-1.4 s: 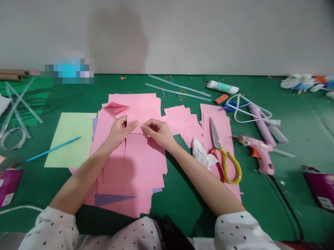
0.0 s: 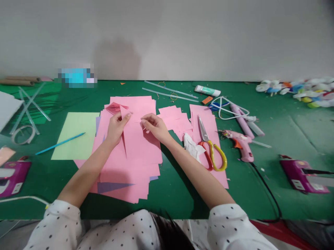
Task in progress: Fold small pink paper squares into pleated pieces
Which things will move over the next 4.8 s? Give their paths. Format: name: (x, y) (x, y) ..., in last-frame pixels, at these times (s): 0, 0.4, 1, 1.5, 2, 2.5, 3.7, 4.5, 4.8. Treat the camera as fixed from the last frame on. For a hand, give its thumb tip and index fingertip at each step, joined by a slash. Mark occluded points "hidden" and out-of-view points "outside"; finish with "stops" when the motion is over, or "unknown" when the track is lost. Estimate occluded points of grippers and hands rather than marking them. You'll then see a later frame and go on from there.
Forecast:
small pink paper square: (134, 127) (140, 151) (147, 156) (143, 157) (139, 156) (140, 155) (145, 148) (145, 152) (145, 152)
left hand: (132, 115)/(131, 114) (135, 130)/(135, 125) (135, 140)/(132, 149) (142, 146)/(140, 144) (139, 142)/(138, 139) (142, 145)/(139, 136) (142, 147)/(141, 136) (143, 147)/(141, 147) (143, 147)/(142, 146)
right hand: (141, 123)/(142, 121) (142, 140)/(140, 132) (148, 142)/(147, 139) (148, 142)/(148, 140) (146, 142)/(146, 141) (148, 139)/(149, 142) (153, 136)/(153, 132) (153, 138)/(154, 139) (154, 138)/(154, 138)

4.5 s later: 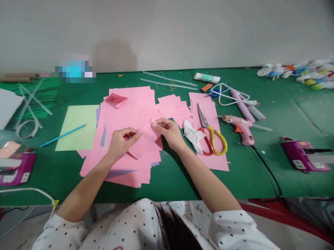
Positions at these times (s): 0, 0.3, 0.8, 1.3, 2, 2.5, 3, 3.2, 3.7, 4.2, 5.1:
small pink paper square: (144, 140) (145, 139) (144, 140) (145, 139) (145, 139) (145, 139) (144, 141) (144, 141) (143, 141) (142, 145) (138, 145)
left hand: (142, 134)/(141, 135) (143, 134)/(141, 134) (142, 133)/(141, 135) (142, 134)/(141, 135) (143, 136)/(142, 136) (143, 136)/(142, 138) (143, 137)/(139, 141) (144, 137)/(139, 142) (143, 138)/(139, 143) (143, 135)/(137, 141) (138, 130)/(138, 129)
right hand: (152, 125)/(153, 126) (152, 124)/(153, 125) (152, 125)/(153, 125) (152, 125)/(152, 125) (151, 125)/(151, 124) (151, 124)/(152, 124) (152, 124)/(152, 126) (152, 124)/(152, 126) (152, 124)/(153, 126) (146, 128)/(147, 126) (144, 131)/(146, 132)

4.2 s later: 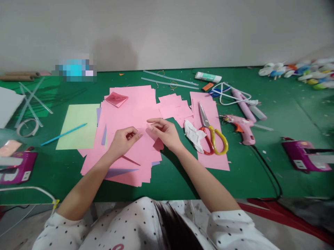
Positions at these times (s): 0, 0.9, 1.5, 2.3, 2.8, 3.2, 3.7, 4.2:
left hand: (143, 134)/(137, 140) (139, 129)/(138, 128) (138, 129)/(137, 127) (137, 129)/(136, 128) (139, 132)/(138, 130) (140, 134)/(139, 131) stops
right hand: (147, 127)/(148, 125) (145, 130)/(147, 131) (145, 131)/(147, 130) (148, 129)/(148, 130) (146, 130)/(146, 132) (144, 132)/(145, 133) stops

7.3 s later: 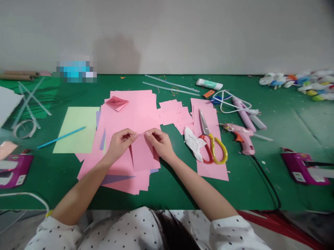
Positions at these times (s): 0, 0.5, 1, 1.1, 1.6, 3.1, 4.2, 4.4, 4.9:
small pink paper square: (142, 151) (143, 151) (143, 153) (142, 153) (140, 155) (144, 152) (143, 147) (142, 146) (150, 145)
left hand: (139, 136)/(137, 139) (141, 137)/(140, 139) (142, 138)/(141, 140) (141, 138)/(140, 140) (140, 136)/(139, 138) (137, 136)/(135, 138) (136, 134)/(137, 130) (136, 139)/(139, 126) (140, 140)/(141, 125)
right hand: (145, 134)/(144, 137) (144, 135)/(143, 135) (143, 137)/(143, 138) (145, 136)/(145, 138) (142, 137)/(144, 139) (147, 137)/(147, 138) (149, 131)/(149, 132) (149, 131)/(149, 130) (151, 130)/(153, 124)

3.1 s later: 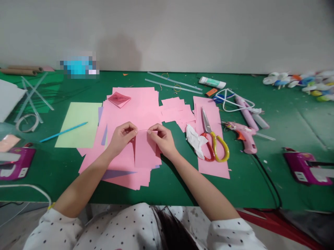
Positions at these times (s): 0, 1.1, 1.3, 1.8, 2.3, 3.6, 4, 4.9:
small pink paper square: (145, 148) (144, 142) (144, 142) (151, 141) (149, 140) (141, 143) (145, 128) (139, 126)
left hand: (139, 132)/(136, 134) (137, 130)/(138, 126) (137, 134)/(140, 122) (142, 135)/(143, 121) (142, 143)/(147, 129) (141, 137)/(144, 132) (143, 137)/(142, 141) (142, 132)/(143, 133)
right hand: (148, 133)/(149, 134) (151, 127)/(151, 128) (151, 127)/(151, 126) (153, 126)/(155, 121) (152, 127)/(154, 122) (148, 133)/(147, 128) (151, 128)/(154, 134) (145, 132)/(147, 129)

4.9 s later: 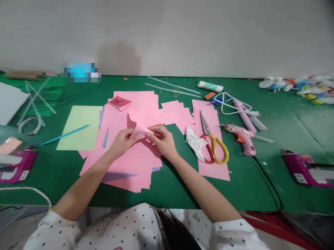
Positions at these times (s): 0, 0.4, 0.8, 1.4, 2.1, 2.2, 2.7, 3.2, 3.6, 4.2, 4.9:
small pink paper square: (140, 128) (142, 131) (147, 131) (144, 140) (145, 142) (144, 142) (144, 145) (144, 144) (145, 144) (141, 148) (141, 150)
left hand: (144, 135)/(144, 135) (143, 136)/(142, 132) (140, 132)/(135, 124) (143, 137)/(140, 139) (145, 138)/(136, 145) (145, 139)/(137, 145) (145, 142)/(135, 148) (144, 142)/(132, 147) (145, 142)/(136, 147) (144, 140)/(140, 144) (143, 137)/(140, 137)
right hand: (146, 134)/(148, 132) (150, 131)/(151, 134) (156, 127)/(157, 132) (154, 128)/(154, 129) (154, 128)/(154, 132) (154, 128)/(154, 133) (153, 130)/(156, 135) (154, 129)/(154, 134) (154, 129)/(154, 134) (152, 131)/(152, 135) (149, 133)/(151, 137)

